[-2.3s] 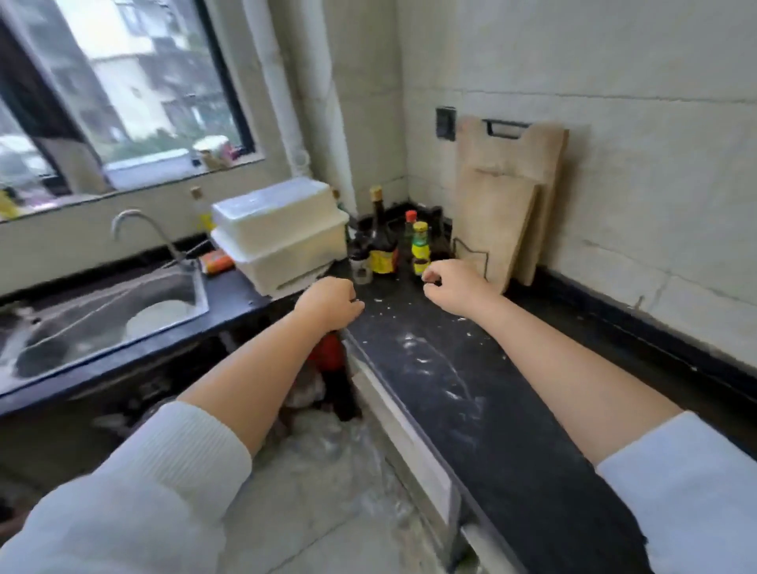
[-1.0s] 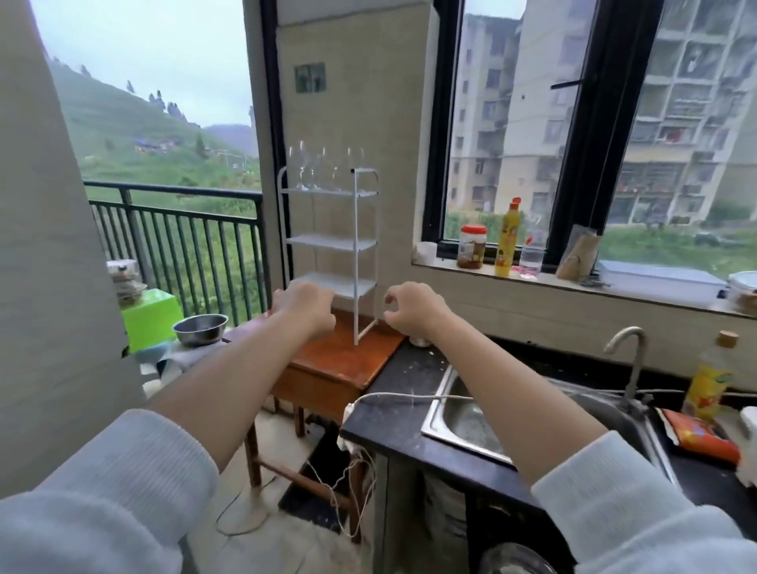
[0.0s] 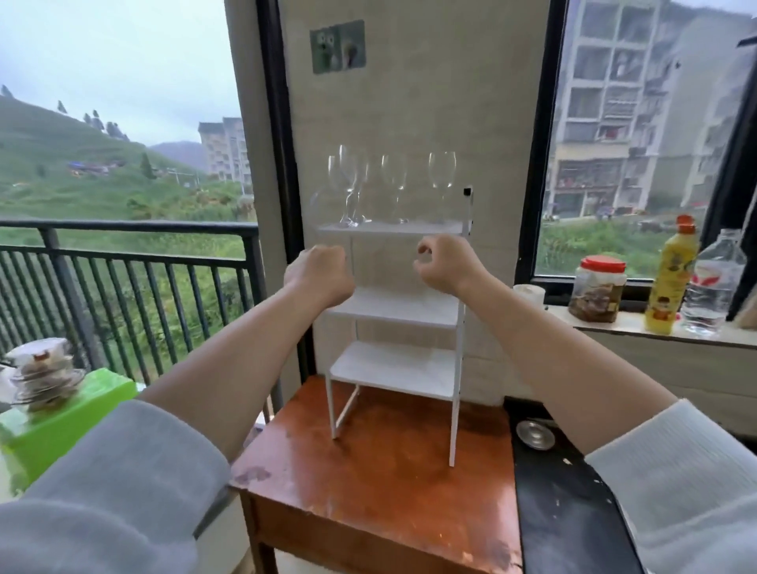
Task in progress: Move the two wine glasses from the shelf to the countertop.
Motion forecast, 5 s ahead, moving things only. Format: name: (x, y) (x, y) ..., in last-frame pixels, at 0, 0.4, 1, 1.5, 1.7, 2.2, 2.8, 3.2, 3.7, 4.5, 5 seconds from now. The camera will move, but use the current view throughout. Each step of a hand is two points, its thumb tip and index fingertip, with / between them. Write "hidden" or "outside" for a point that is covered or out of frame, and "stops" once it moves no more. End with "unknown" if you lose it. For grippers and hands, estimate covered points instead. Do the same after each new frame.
small clear wine glass: (344, 187) (344, 187) (351, 193) (360, 193) (366, 194) (456, 220) hidden hidden hidden hidden hidden
small clear wine glass: (442, 183) (442, 183) (443, 185) (427, 190) (426, 190) (545, 224) hidden hidden hidden hidden hidden
left hand: (334, 273)/(336, 266) (349, 215)/(335, 206) (356, 207)/(341, 200) (371, 178)/(351, 182) (377, 174)/(361, 179) (472, 198)/(461, 199) unknown
right hand: (420, 262)/(423, 256) (413, 203)/(419, 212) (423, 200)/(433, 199) (415, 198)/(411, 196) (409, 195)/(409, 192) (508, 220)/(522, 210) unknown

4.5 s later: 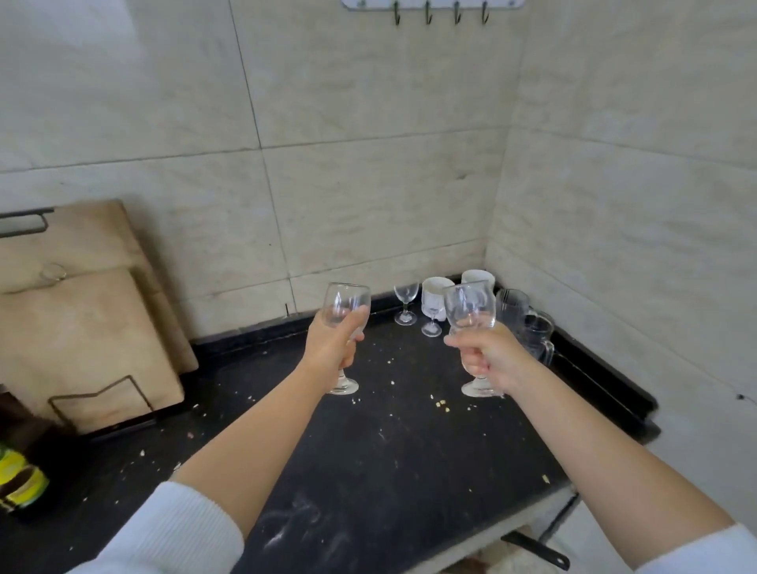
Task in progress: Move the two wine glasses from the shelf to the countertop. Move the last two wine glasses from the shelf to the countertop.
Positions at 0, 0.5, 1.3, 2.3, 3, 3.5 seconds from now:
small clear wine glass: (344, 335) (368, 309) (380, 295) (380, 295) hidden hidden
small clear wine glass: (474, 336) (427, 312) (405, 312) (401, 305) hidden hidden
left hand: (362, 308)/(353, 317) (378, 311)/(358, 299) (387, 304)/(375, 299) (358, 304)/(340, 290) outside unknown
right hand: (444, 343)/(469, 334) (413, 308)/(422, 306) (395, 317)/(403, 303) (404, 303)/(399, 292) (72, 536)/(21, 535) unknown

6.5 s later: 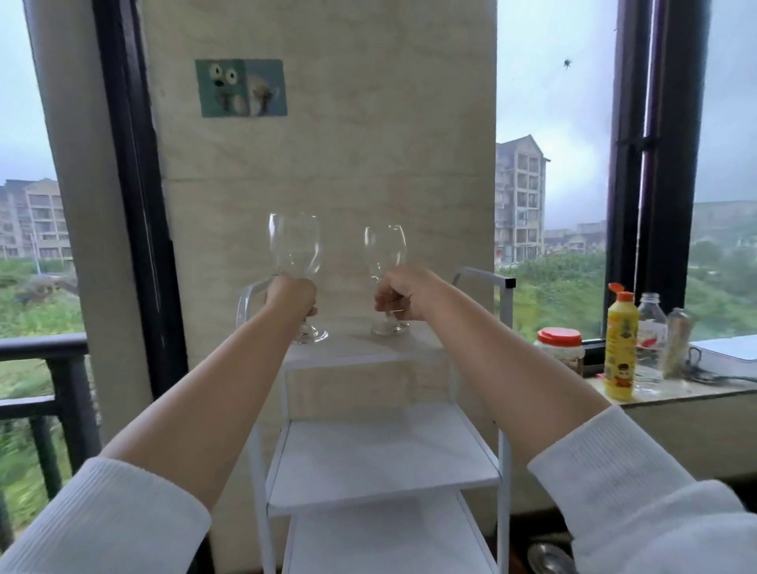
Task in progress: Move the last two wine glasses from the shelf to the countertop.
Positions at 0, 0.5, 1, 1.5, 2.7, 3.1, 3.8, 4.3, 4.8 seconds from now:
large clear wine glass: (298, 276) (348, 279) outside hidden hidden hidden hidden hidden hidden
clear wine glass: (386, 276) (482, 271) outside hidden hidden hidden hidden hidden hidden
left hand: (303, 295)/(311, 286) (365, 299)/(359, 300) outside unknown
right hand: (383, 300)/(380, 296) (464, 299)/(468, 278) outside unknown

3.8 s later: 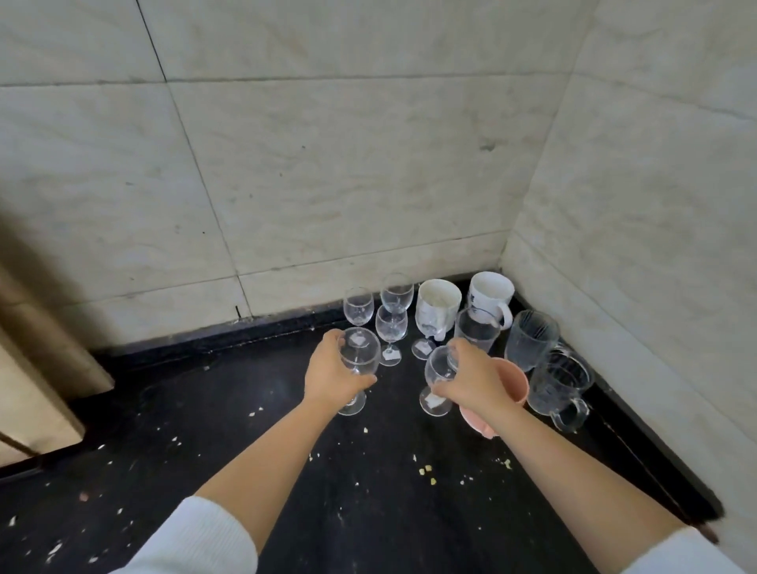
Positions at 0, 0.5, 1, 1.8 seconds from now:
large clear wine glass: (357, 367) (360, 354) (361, 360) (385, 376)
left hand: (375, 376)/(346, 336) (376, 361)/(341, 321) (375, 368)/(345, 331) (403, 390)/(376, 350)
right hand: (431, 383)/(441, 347) (423, 376)/(434, 342) (429, 384)/(431, 334) (450, 379)/(431, 327)

